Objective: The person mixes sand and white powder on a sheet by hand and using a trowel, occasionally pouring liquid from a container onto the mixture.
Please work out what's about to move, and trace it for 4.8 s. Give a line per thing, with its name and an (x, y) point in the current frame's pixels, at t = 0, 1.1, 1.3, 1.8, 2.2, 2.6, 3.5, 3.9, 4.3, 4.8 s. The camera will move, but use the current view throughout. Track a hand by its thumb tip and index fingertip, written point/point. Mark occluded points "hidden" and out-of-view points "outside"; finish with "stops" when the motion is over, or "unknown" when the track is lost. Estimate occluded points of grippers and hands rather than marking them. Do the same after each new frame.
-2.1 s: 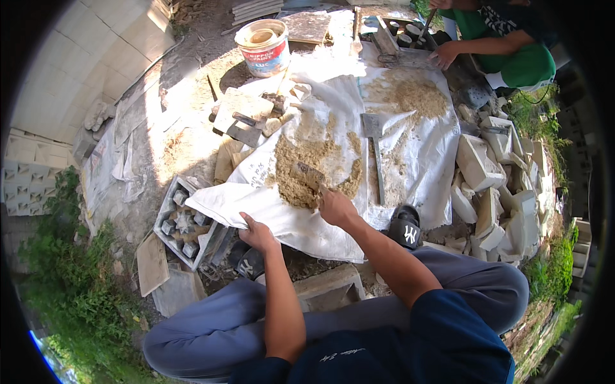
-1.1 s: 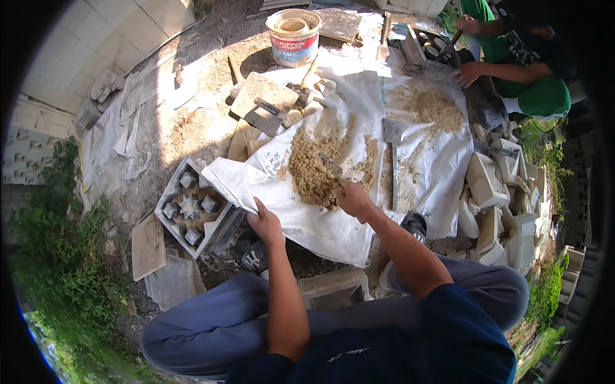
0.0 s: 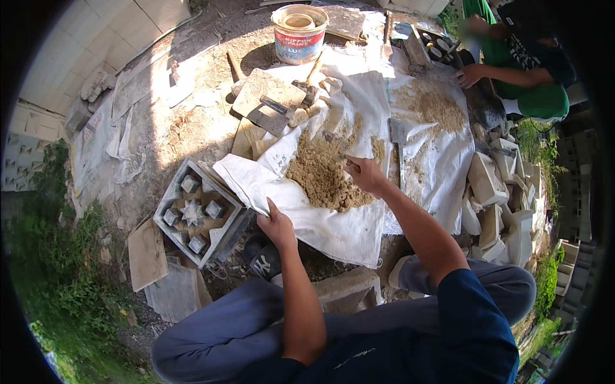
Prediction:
wooden-handled trowel: (340, 159) (344, 180) (340, 174) (327, 165) (337, 166) (352, 159) (346, 159) (344, 179) (370, 145) (395, 167)
right hand: (348, 169)/(348, 163) (349, 202)/(350, 190) (348, 194)/(350, 191) (336, 183)/(336, 180) (343, 179)/(351, 189) (355, 169)/(364, 181) (345, 172)/(354, 183) (347, 187)/(358, 196) (373, 157)/(373, 161) (392, 185)/(395, 174)

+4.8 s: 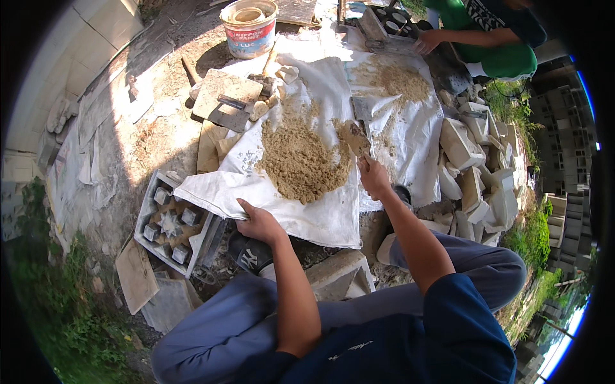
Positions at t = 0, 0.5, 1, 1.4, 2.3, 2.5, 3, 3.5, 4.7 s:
wooden-handled trowel: (359, 145) (361, 174) (346, 156) (336, 138) (319, 145) (318, 134) (304, 153) (290, 172) (327, 150)
white woven sack with writing: (291, 163) (293, 161) (288, 156) (287, 157) (286, 159) (284, 160) (278, 161) (286, 154) (293, 155)
left hand: (238, 199)/(243, 201) (298, 215)/(290, 219) (286, 200)/(294, 194) (278, 202)/(284, 206) (266, 203)/(248, 191) (261, 204)/(246, 198) (265, 191)/(262, 191) (256, 192)/(257, 193) (249, 199)/(229, 210)
right hand: (359, 162)/(361, 152) (358, 187)/(362, 178) (353, 173)/(352, 164) (343, 153)/(344, 158) (335, 178)/(334, 152) (332, 160)/(331, 140) (316, 174)/(313, 165) (303, 177)/(304, 180) (335, 160)/(339, 156)

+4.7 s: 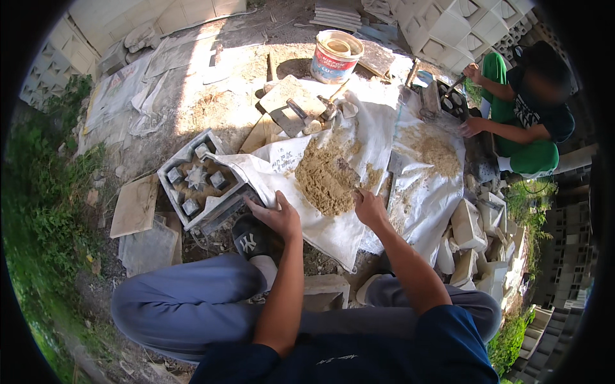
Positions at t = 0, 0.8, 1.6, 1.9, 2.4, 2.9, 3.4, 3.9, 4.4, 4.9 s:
wooden-handled trowel: (352, 184) (345, 190) (316, 185) (313, 185) (307, 187) stops
long flat metal scraper: (392, 184) hidden (392, 180) (371, 201) (330, 217) (327, 215) (326, 217) (328, 213) (352, 187) (333, 208)
left hand: (274, 191)/(251, 193) (342, 202)/(336, 184) (299, 188)/(298, 181) (293, 185)/(290, 180) (291, 192)/(285, 192) (293, 191)/(285, 194) (293, 190)/(287, 195) (292, 191)/(288, 196) (294, 194)/(290, 199) (296, 194)/(293, 199)
right hand: (356, 194)/(359, 194) (347, 188)/(337, 198) (382, 200)/(379, 207) (378, 229)/(377, 214) (338, 251)/(340, 234) (336, 249)/(341, 233) (334, 252)/(339, 235) (336, 245)/(341, 227) (357, 211)/(360, 198) (341, 237)/(344, 221)

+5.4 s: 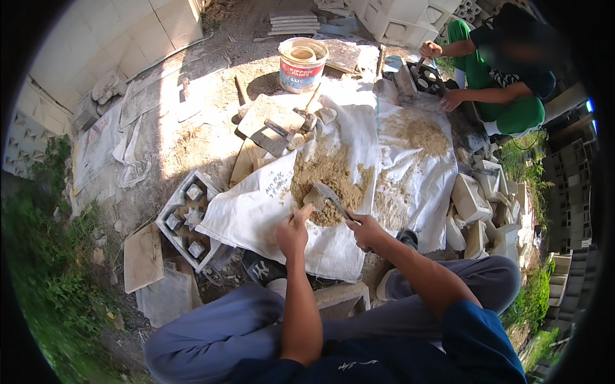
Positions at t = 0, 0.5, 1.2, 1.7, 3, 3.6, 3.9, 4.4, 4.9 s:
wooden-handled trowel: (311, 203) (312, 207) (307, 178) (341, 168) (314, 156) (362, 191) (349, 190) (357, 184) (352, 166)
long flat metal scraper: (337, 205) (345, 199) (390, 182) stops
left hand: (298, 211)/(297, 215) (291, 212)/(289, 217) (287, 206)/(291, 207) (299, 210)/(302, 208) (262, 220)/(255, 222) (269, 209)/(265, 212) (265, 216)/(260, 214) (270, 211)/(262, 216) (265, 212)/(260, 214)
right hand: (349, 223)/(345, 216) (354, 221)/(356, 208) (363, 192)/(364, 194) (336, 174)/(334, 181) (325, 172)/(324, 153) (358, 209)/(364, 202) (344, 206)/(349, 204) (355, 195)/(367, 180) (353, 178)/(363, 164)

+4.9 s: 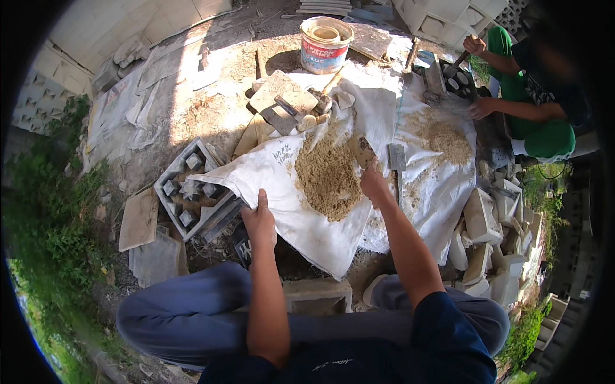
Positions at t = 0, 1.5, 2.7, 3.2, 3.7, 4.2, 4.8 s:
wooden-handled trowel: (365, 157) (335, 166) (351, 204) (340, 171) (331, 199) (333, 167) (356, 173)
white woven sack with writing: (315, 177) (311, 176) (308, 183) (313, 177) (313, 176) (305, 180) (304, 184)
left hand: (260, 191)/(257, 192) (260, 190)/(257, 189) (279, 204)/(275, 203) (268, 196)/(271, 193) (270, 194)/(271, 195) (254, 207)/(253, 206) (253, 208)/(252, 208)
right hand: (364, 170)/(377, 157) (345, 191)/(351, 161) (346, 221)/(365, 209) (354, 198)/(353, 168) (342, 210)/(351, 192) (347, 191)/(347, 174) (363, 187)/(367, 190)

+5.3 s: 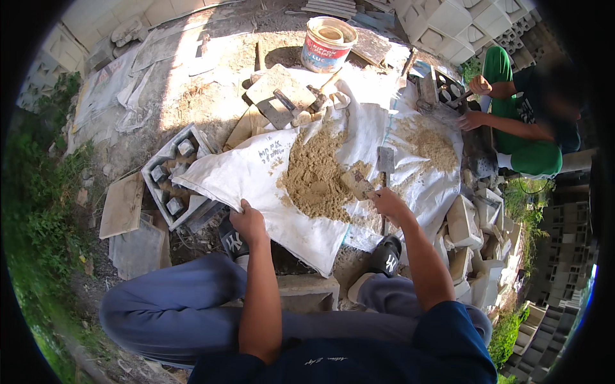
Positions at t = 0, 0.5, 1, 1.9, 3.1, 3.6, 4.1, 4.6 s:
wooden-handled trowel: (362, 188) (363, 183) (322, 207) (347, 178) (355, 184) stops
long flat metal scraper: (386, 181) (386, 181) (386, 181) (386, 181) (378, 180) (334, 221) (333, 219) (333, 216)
left hand: (244, 200)/(239, 201) (245, 196)/(244, 197) (256, 217)/(251, 216) (254, 214)/(252, 215) (248, 212)/(249, 214) stops
right hand: (370, 193)/(374, 203) (365, 193)/(369, 191) (338, 216)/(337, 212) (356, 195)/(357, 189) (376, 194)/(379, 202) (346, 231)/(351, 231) (346, 227)/(351, 230) (345, 224)/(351, 228)

